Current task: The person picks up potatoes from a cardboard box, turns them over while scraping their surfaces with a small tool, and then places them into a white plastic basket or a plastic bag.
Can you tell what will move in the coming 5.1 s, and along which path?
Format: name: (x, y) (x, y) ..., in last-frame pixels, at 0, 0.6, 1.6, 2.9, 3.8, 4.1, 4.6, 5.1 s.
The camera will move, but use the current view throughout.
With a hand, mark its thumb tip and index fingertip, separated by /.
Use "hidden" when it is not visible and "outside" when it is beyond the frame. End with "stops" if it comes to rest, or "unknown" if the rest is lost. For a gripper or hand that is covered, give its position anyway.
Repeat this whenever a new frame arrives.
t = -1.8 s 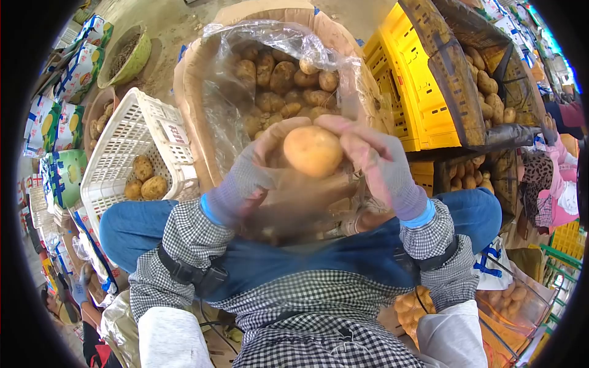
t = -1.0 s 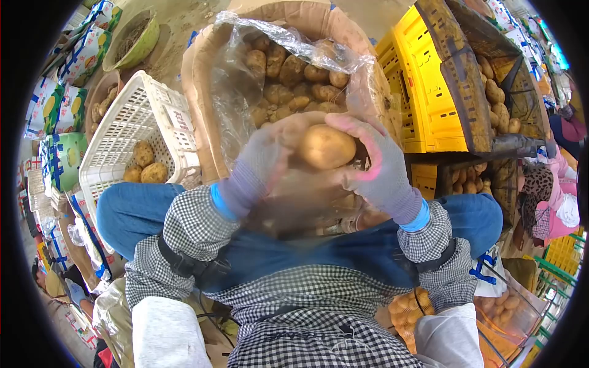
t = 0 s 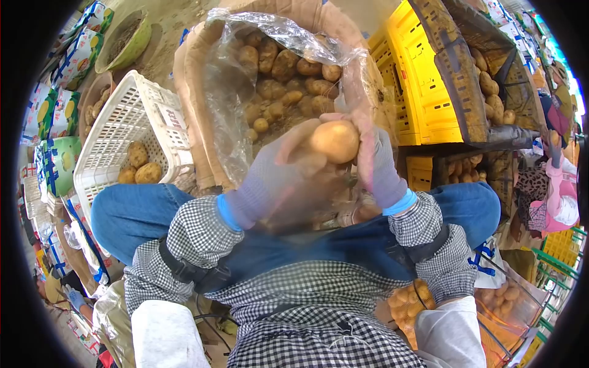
large oblong potato: hidden hidden hidden (321, 107) (312, 106) (319, 100) (311, 113) (306, 100)
left hand: (326, 154)/(325, 126) (306, 139)/(304, 109) (296, 104)/(299, 91) (280, 104)/(286, 75) (323, 134)/(278, 56) (294, 88)/(282, 60) (311, 111)/(281, 59) (264, 73)/(309, 79)
right hand: (343, 122)/(329, 119) (358, 124)/(340, 105) (504, 124)/(513, 114) (326, 141)/(329, 71) (342, 116)/(331, 81) (337, 138)/(346, 77) (321, 152)/(334, 84) (360, 108)/(369, 67)

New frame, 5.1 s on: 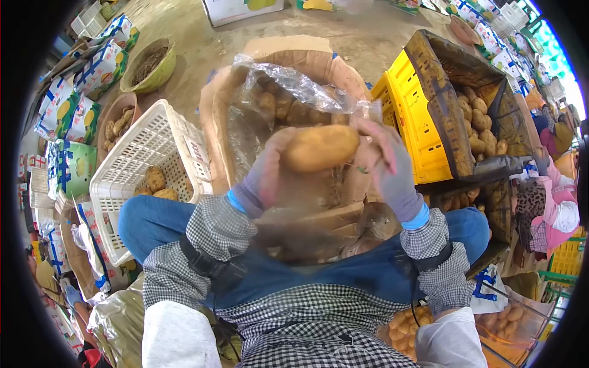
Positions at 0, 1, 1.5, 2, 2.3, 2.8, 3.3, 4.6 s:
large oblong potato: (320, 148) (316, 151) (312, 151) (336, 147) (336, 148) (336, 159) (340, 161) (542, 214)
left hand: (290, 126)/(323, 132) (296, 142)/(327, 142) (296, 145)/(316, 141) (331, 175)/(319, 127) (317, 151)/(323, 128) (323, 168)/(320, 128) (302, 147)/(318, 127) (302, 169)/(290, 175)
right hand: (361, 155)/(368, 122) (334, 162)/(332, 139) (320, 181)/(314, 156) (354, 150)/(345, 129) (353, 170)/(351, 125) (360, 173)/(351, 134) (363, 186)/(357, 133) (541, 224)/(536, 195)

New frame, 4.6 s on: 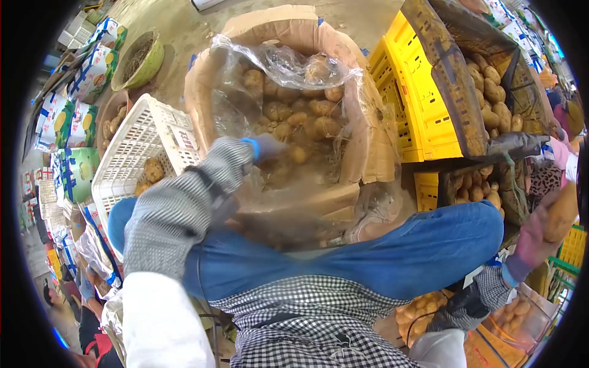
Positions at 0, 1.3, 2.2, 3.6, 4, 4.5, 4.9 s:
elongated yellow potato: hidden hidden hidden (293, 140) (291, 144) (283, 148) (281, 143)
small scraping knife: hidden hidden (381, 165) hidden (313, 116) (300, 124) (297, 129)
left hand: (292, 149)/(281, 155) (284, 161)/(281, 140) (331, 140)/(327, 135) (284, 151)/(304, 149) (274, 138)/(303, 143) (269, 125)/(305, 131) (268, 125)/(305, 128)
right hand: (560, 225)/(557, 188) (333, 130)/(321, 138) (413, 112)/(395, 95) (312, 155)/(299, 129) (319, 133)/(313, 108) (305, 150)/(297, 121) (301, 165)/(291, 140)

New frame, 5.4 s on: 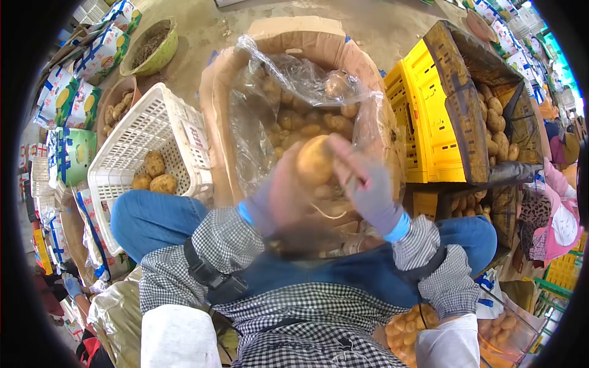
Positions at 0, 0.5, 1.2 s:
small scraping knife: (329, 150) (320, 164) (328, 155)
left hand: (305, 148)/(326, 146) (297, 148)/(316, 143) (300, 154)/(314, 144)
right hand: (335, 174)/(328, 146) (334, 182)/(322, 158) (336, 179)/(330, 153)

